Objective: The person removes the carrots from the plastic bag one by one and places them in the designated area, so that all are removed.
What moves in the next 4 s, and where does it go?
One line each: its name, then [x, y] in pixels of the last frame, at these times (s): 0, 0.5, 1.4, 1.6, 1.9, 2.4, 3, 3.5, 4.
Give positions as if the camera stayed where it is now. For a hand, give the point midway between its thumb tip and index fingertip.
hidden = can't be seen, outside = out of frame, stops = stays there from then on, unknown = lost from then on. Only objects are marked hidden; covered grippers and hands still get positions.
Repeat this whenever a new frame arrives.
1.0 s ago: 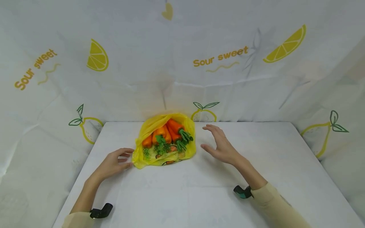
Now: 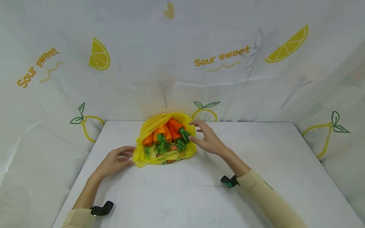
dark orange carrot with green stalks: [176, 125] [176, 125] [176, 126] [175, 126] [176, 125] [177, 126] [179, 127] [186, 128] [205, 127]
right hand: [193, 131] [186, 130] [181, 128] [180, 128] [182, 127] [183, 128] [188, 131] [198, 133] [217, 133]

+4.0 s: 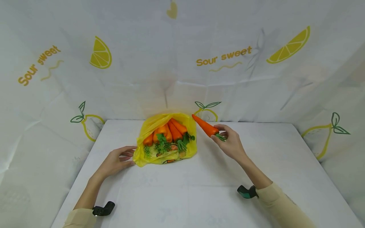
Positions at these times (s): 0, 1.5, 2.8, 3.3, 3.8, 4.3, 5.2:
dark orange carrot with green stalks: [206, 127] [208, 131] [205, 135] stops
right hand: [218, 133] [218, 137] [206, 129] [197, 128] [188, 125] [186, 127] [184, 128]

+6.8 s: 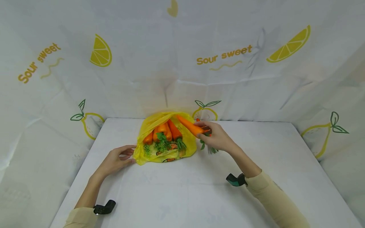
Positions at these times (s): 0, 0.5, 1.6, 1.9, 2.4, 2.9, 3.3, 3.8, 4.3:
light orange carrot with green leaves: [192, 127] [206, 124] [218, 131] stops
right hand: [200, 130] [214, 128] [225, 134] [224, 134] [224, 135] [223, 135] [224, 134] [226, 130] [221, 130]

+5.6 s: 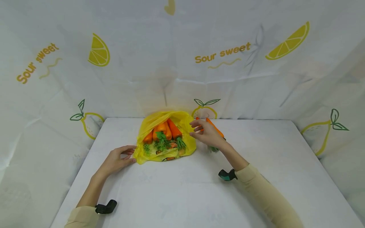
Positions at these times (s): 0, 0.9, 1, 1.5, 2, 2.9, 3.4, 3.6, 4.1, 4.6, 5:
dark orange carrot with green stalks: [175, 129] [175, 129] [175, 129] [175, 129] [176, 131] [179, 132] [183, 135] [186, 134] [198, 129] [212, 126] [221, 126]
right hand: [194, 130] [180, 133] [180, 133] [177, 134] [178, 136] [184, 138] [189, 140] [192, 140] [205, 135] [219, 131] [227, 129]

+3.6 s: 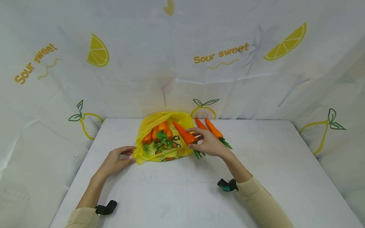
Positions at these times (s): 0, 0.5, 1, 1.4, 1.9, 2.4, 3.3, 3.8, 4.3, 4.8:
dark orange carrot with green stalks: [185, 134] [198, 129] [211, 126] [220, 126] [225, 128] stops
right hand: [191, 140] [204, 135] [218, 131] [226, 129] [231, 131] [231, 134] [230, 136] [231, 134] [232, 131] [225, 128]

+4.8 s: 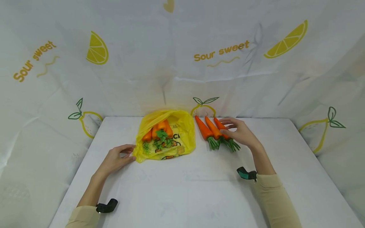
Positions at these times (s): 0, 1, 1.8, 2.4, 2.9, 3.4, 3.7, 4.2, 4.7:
right hand: [225, 126] [209, 124] [189, 122] [176, 122] [169, 123] [162, 126] [162, 127] [167, 127] [171, 127]

